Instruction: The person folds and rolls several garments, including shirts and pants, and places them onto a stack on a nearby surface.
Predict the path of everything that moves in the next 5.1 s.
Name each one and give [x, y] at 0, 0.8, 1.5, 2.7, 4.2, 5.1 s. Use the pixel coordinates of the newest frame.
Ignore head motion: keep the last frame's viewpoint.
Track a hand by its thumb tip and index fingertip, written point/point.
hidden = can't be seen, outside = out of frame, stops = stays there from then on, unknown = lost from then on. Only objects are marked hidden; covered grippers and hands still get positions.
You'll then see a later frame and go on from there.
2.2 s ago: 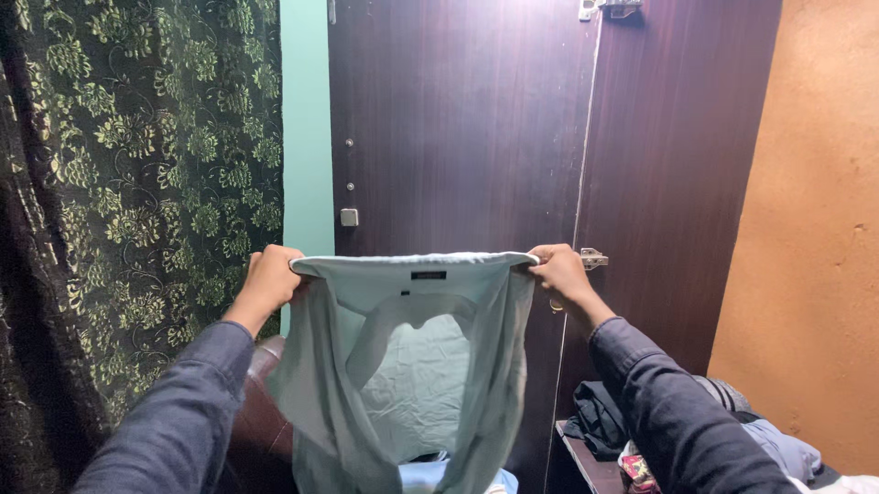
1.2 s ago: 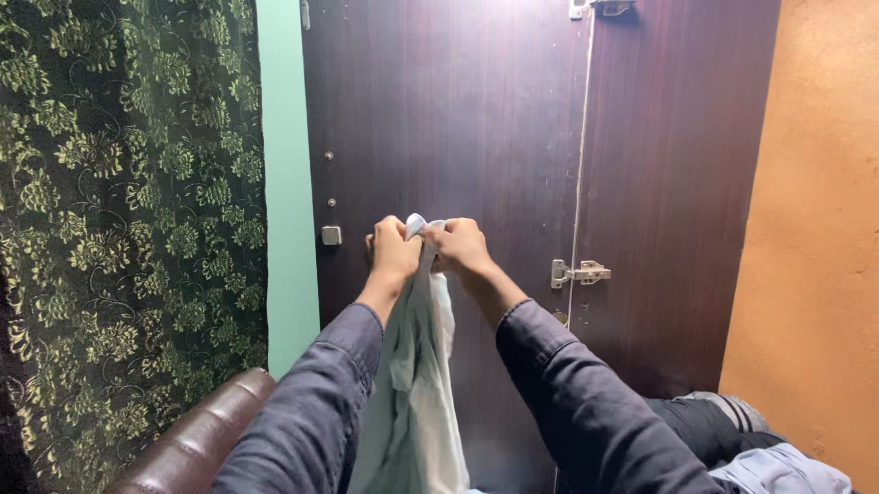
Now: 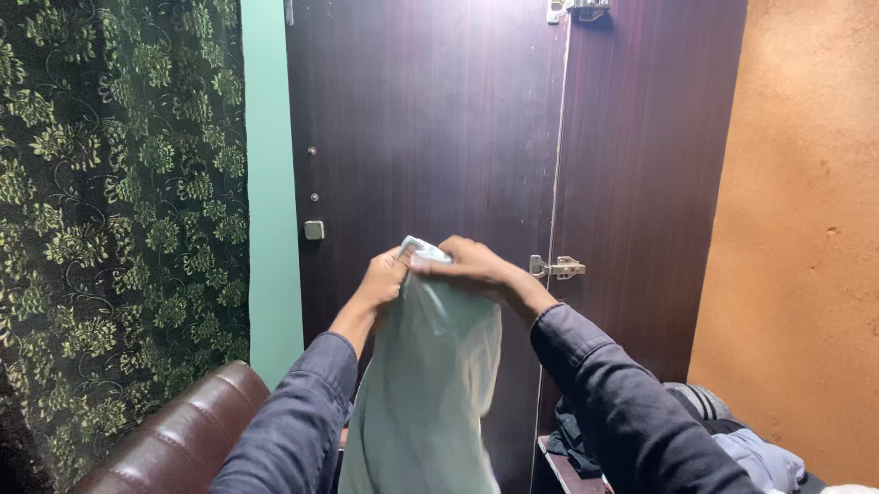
pale mint green collared shirt: [429, 377] [451, 357] [466, 361] [485, 368] [419, 468] outside
left hand: [413, 245]/[425, 257] [424, 330]/[430, 336] [418, 338]/[424, 338] [448, 328]/[478, 349] [379, 370]/[401, 381] [389, 445]/[394, 464]
right hand: [423, 260]/[444, 263] [484, 233]/[470, 227] [496, 238]/[478, 230] [532, 264]/[535, 258] [413, 408]/[414, 408] [422, 457]/[424, 452]

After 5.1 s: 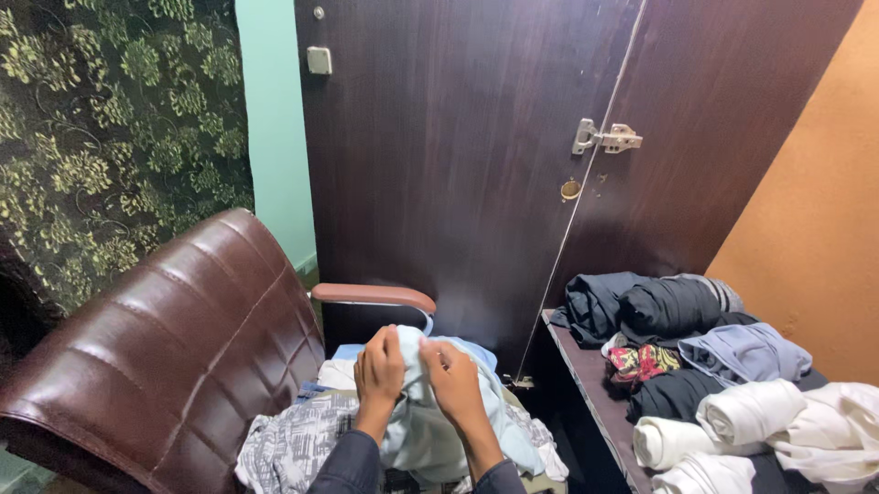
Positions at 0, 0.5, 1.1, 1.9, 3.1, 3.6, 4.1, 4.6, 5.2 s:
pale mint green collared shirt: [419, 405] [425, 389] [414, 395] [430, 404] [433, 403] [438, 395] [445, 416] [451, 393] [555, 394]
left hand: [390, 329]/[394, 345] [405, 335]/[417, 335] [374, 346]/[387, 360] [420, 341]/[427, 346] [420, 335]/[428, 343] [409, 340]/[436, 346] [436, 352]/[427, 363] [436, 335]/[435, 332] [548, 336]/[551, 341]
right hand: [425, 347]/[427, 340] [436, 363]/[425, 360] [433, 366]/[444, 357] [437, 373]/[430, 377] [450, 361]/[441, 360] [473, 366]/[430, 364] [442, 392]/[456, 368] [492, 364]/[468, 364] [594, 384]/[576, 374]

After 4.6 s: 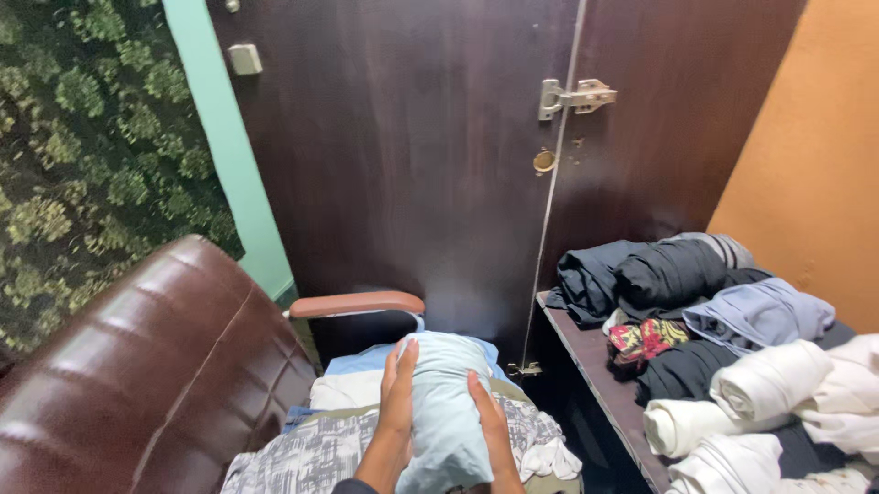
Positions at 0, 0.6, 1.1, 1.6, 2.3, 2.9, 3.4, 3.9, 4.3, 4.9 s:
pale mint green collared shirt: [444, 405] [557, 391] [651, 378] [759, 257] [650, 248] [679, 246] stops
white sleeveless undershirt: [346, 391] [346, 391] [346, 391] [346, 391] [346, 391] [346, 391] [368, 366] [389, 341] [371, 344] [318, 372]
left hand: [410, 351]/[413, 345] [539, 335]/[545, 338] [631, 297]/[611, 278] [692, 253]/[705, 217] [529, 259]/[542, 253] [364, 377]/[367, 364] [355, 369]/[350, 371] [324, 315]/[318, 309] [280, 242]/[278, 240] [243, 187]/[246, 179]
right hand: [477, 375]/[453, 375] [595, 381]/[576, 370] [731, 354]/[753, 363] [750, 224]/[815, 245] [644, 238]/[688, 227] [440, 341]/[439, 344] [437, 347]/[437, 343] [460, 310]/[459, 296] [490, 246]/[483, 232] [457, 186]/[437, 193]

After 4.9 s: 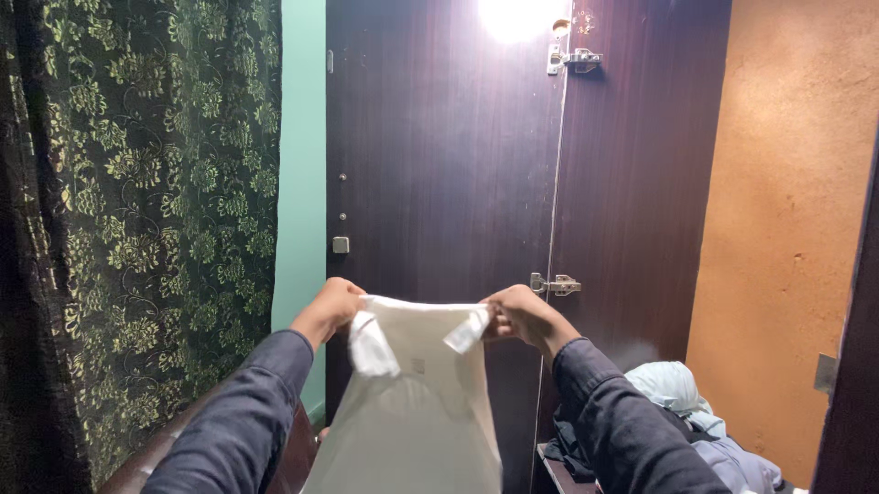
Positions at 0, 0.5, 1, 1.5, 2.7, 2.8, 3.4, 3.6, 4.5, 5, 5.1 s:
white sleeveless undershirt: [412, 405] [417, 396] [416, 406] [429, 423] [481, 445] [499, 444] outside outside [439, 480] [418, 451] [422, 451]
left hand: [368, 304]/[366, 300] [368, 305]/[373, 296] [386, 306]/[378, 298] [410, 346]/[402, 333] [455, 320]/[473, 328] [453, 323]/[474, 328] [436, 392]/[436, 386] [411, 392]/[441, 405] [414, 375]/[416, 389] [384, 388]/[424, 398] [388, 383]/[430, 400]
right hand: [490, 307]/[477, 311] [470, 299]/[480, 298] [470, 308]/[461, 305] [457, 356]/[461, 350] [463, 322]/[475, 325] [465, 320]/[471, 323] [444, 401]/[446, 404] [433, 419]/[441, 418] [434, 412]/[438, 436] [427, 415]/[439, 406] [431, 420]/[434, 413]

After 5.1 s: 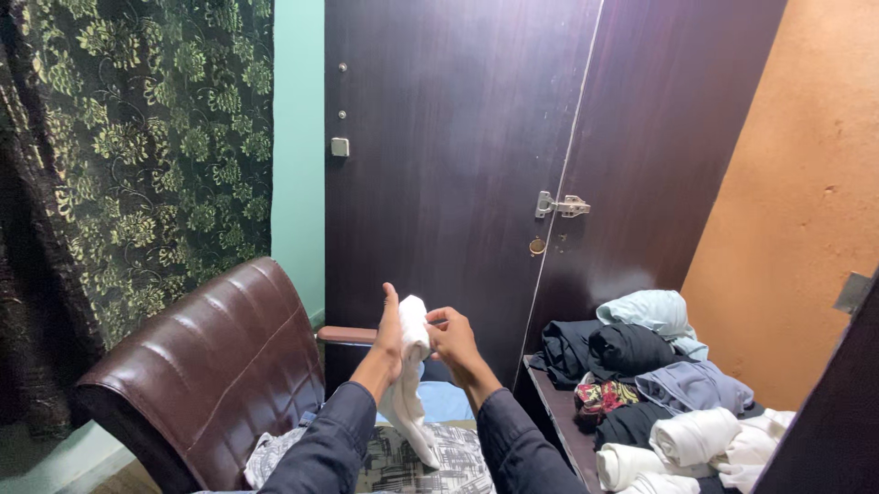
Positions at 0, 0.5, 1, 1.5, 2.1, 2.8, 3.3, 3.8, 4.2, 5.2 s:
white sleeveless undershirt: [412, 350] [418, 319] [415, 332] [409, 342] [417, 404] [449, 383] [616, 387] [756, 412] [770, 409] [770, 409]
left hand: [382, 285]/[423, 306] [386, 280]/[425, 298] [387, 282]/[423, 304] [376, 294]/[393, 301] [399, 350]/[415, 353] [475, 351]/[466, 333] [622, 355]/[609, 325] [713, 368]/[728, 353] [622, 339]/[633, 325] [369, 412]/[371, 408]
right hand: [422, 323]/[426, 318] [433, 305]/[428, 307] [416, 309]/[428, 323] [428, 328]/[425, 335] [413, 384]/[420, 388] [471, 377]/[467, 374] [624, 382]/[637, 381] [725, 397]/[738, 393] [630, 346]/[644, 331] [442, 406]/[440, 403]

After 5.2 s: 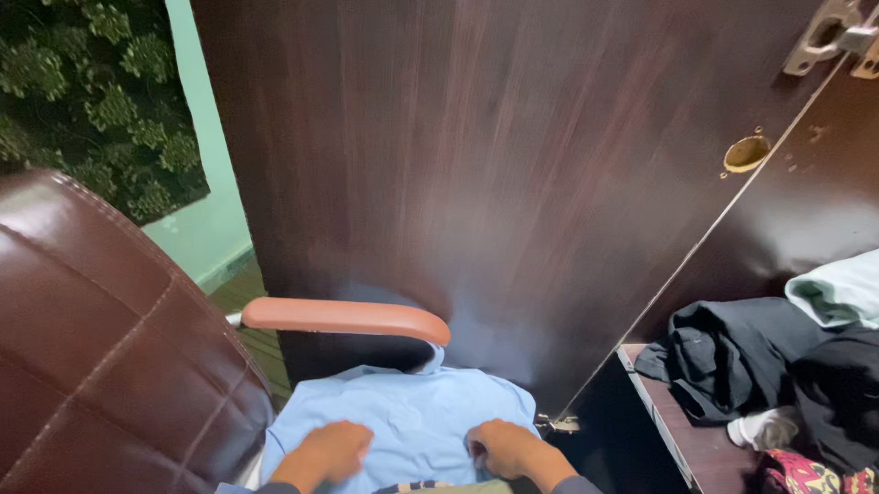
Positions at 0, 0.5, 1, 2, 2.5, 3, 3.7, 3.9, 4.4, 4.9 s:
light blue shirt: [409, 423] [405, 430] [429, 447] outside outside outside [467, 482] outside hidden outside
left hand: [353, 459]/[357, 448] [363, 392]/[340, 381] [303, 452]/[340, 359] unknown
right hand: [483, 470]/[479, 457] [462, 396]/[476, 386] [595, 467]/[561, 406] unknown

